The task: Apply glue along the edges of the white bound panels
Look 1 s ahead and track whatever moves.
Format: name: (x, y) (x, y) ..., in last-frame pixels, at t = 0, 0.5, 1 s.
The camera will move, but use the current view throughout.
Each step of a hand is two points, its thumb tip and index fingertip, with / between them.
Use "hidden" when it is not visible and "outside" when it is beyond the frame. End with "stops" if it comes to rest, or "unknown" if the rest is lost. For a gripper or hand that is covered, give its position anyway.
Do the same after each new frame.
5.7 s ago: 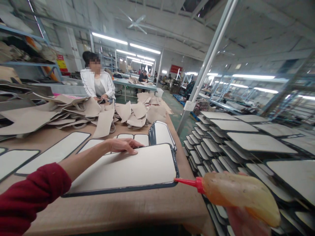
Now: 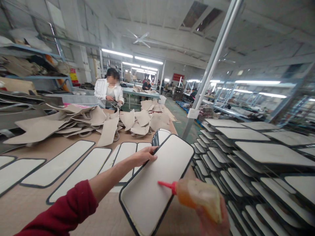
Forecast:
glue squeeze bottle with red nozzle: (196, 196) (195, 194) (203, 184)
white panel with dark binding: (157, 184) (158, 187) (153, 191)
left hand: (160, 162)/(165, 154) (160, 165)/(166, 156) (154, 166)/(159, 157)
right hand: (197, 197)/(209, 184) (195, 199)/(207, 182) (201, 191)/(210, 179)

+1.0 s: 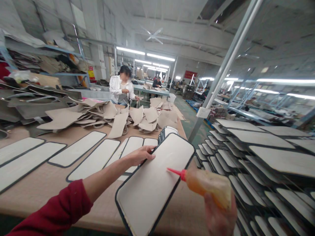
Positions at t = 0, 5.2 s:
glue squeeze bottle with red nozzle: (207, 185) (294, 213)
white panel with dark binding: (155, 184) (107, 188)
left hand: (158, 161)/(163, 153) outside/(186, 235)
right hand: (203, 191)/(215, 181) (311, 212)/(294, 202)

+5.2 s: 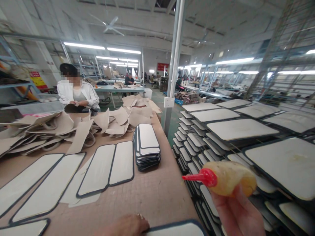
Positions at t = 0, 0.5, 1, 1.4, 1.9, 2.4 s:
glue squeeze bottle with red nozzle: (229, 179) (237, 175) (214, 188) (213, 182) (212, 171) (198, 180)
white panel with dark binding: (175, 231) (136, 208) (118, 199) (117, 187) (106, 216) (94, 234)
left hand: outside (150, 182)/(149, 188) (132, 166)/(131, 170) (131, 167)/(130, 169) (128, 188)/(135, 186) (119, 199)/(132, 194)
right hand: (237, 175)/(230, 168) (241, 172)/(241, 160) (208, 192)/(222, 170) unknown

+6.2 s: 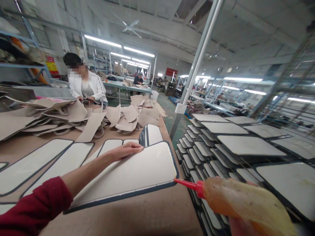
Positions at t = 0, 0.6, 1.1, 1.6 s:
glue squeeze bottle with red nozzle: (241, 202) (229, 186) (220, 182) (216, 185)
white panel with dark binding: (128, 176) (137, 179) (138, 179) (134, 185)
right hand: (235, 209)/(240, 185) (221, 187)/(242, 177) (215, 183)/(233, 172) (212, 187)/(229, 173)

